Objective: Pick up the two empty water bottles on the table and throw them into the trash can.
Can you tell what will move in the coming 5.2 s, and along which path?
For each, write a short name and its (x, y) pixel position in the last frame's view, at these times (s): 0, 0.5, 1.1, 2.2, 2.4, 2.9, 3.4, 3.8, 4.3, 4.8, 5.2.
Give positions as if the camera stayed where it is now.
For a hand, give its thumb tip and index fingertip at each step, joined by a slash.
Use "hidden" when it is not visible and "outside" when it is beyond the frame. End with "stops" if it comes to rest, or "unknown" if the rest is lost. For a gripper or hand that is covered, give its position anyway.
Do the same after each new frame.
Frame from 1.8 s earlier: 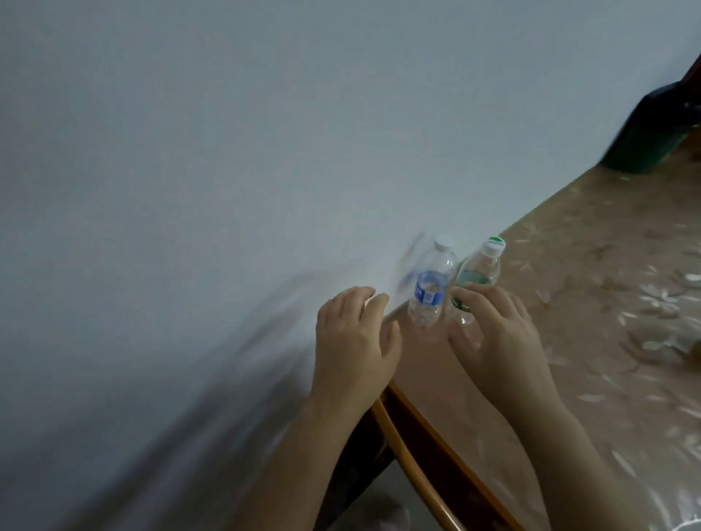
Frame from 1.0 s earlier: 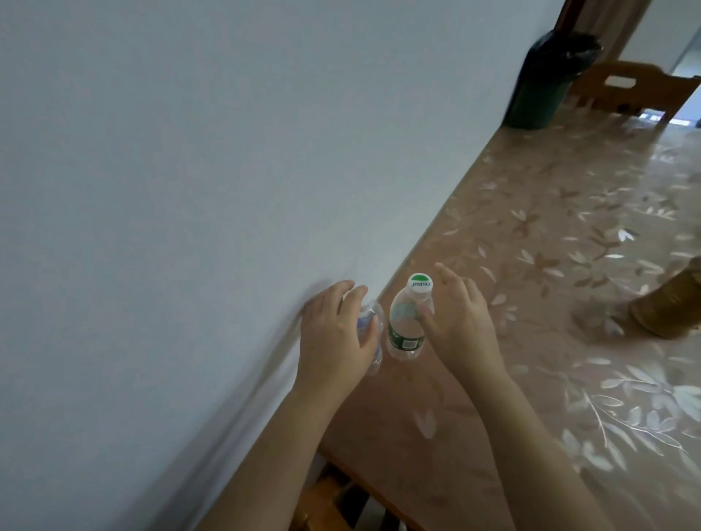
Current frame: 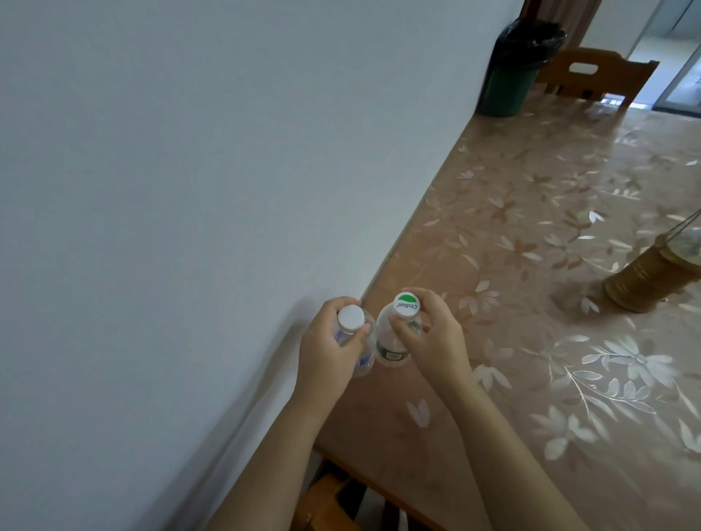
clear water bottle with blue label: (359, 344) (379, 387) (529, 496) hidden hidden hidden hidden hidden outside outside outside
clear water bottle with green label: (396, 332) (434, 385) outside hidden hidden hidden hidden hidden hidden outside outside
left hand: (369, 325)/(362, 304) (398, 379)/(388, 357) outside/(597, 499) unknown
right hand: (390, 314)/(397, 294) (427, 379)/(439, 350) outside unknown

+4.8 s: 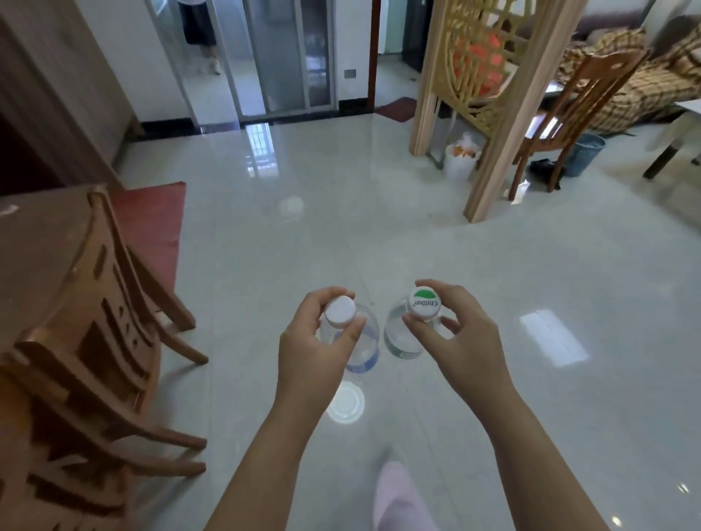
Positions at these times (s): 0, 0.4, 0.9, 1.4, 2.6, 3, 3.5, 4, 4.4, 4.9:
clear water bottle with blue label: (352, 336) (330, 185) (238, 130) (169, 98) (10, 60) outside outside outside outside outside
clear water bottle with green label: (411, 327) (365, 180) (263, 126) (185, 90) (24, 52) outside outside outside outside outside
left hand: (363, 319)/(354, 297) (333, 174)/(324, 155) (239, 124)/(227, 107) (169, 95)/(157, 77) (2, 55)/outside outside outside outside outside outside
right hand: (404, 317)/(413, 286) (358, 172)/(359, 147) (255, 121)/(250, 105) (181, 89)/(171, 70) (18, 51)/(6, 39) outside outside outside outside outside

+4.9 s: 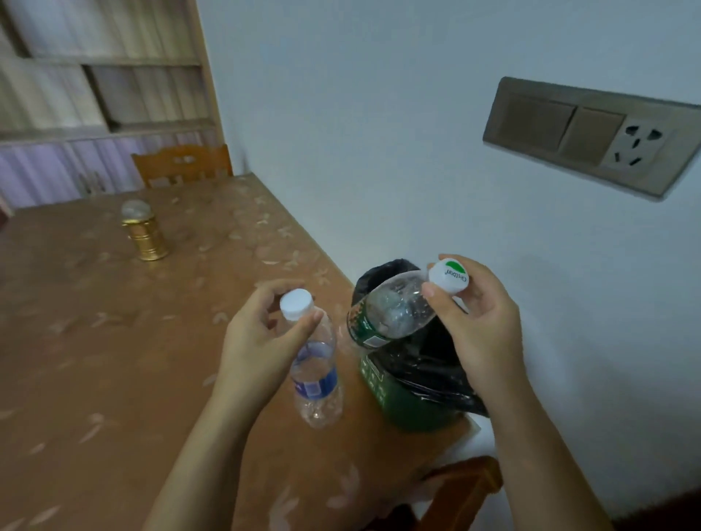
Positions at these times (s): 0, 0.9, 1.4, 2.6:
clear water bottle with blue label: (312, 361) (345, 357) (326, 307) (419, 314)
clear water bottle with green label: (396, 308) (430, 324) (417, 339) hidden
left hand: (320, 311)/(310, 287) (344, 320)/(337, 298) (306, 272)/(291, 252) (436, 339)/(438, 311)
right hand: (421, 286)/(439, 261) (441, 316)/(448, 299) (468, 358)/(472, 339) (470, 372)/(475, 354)

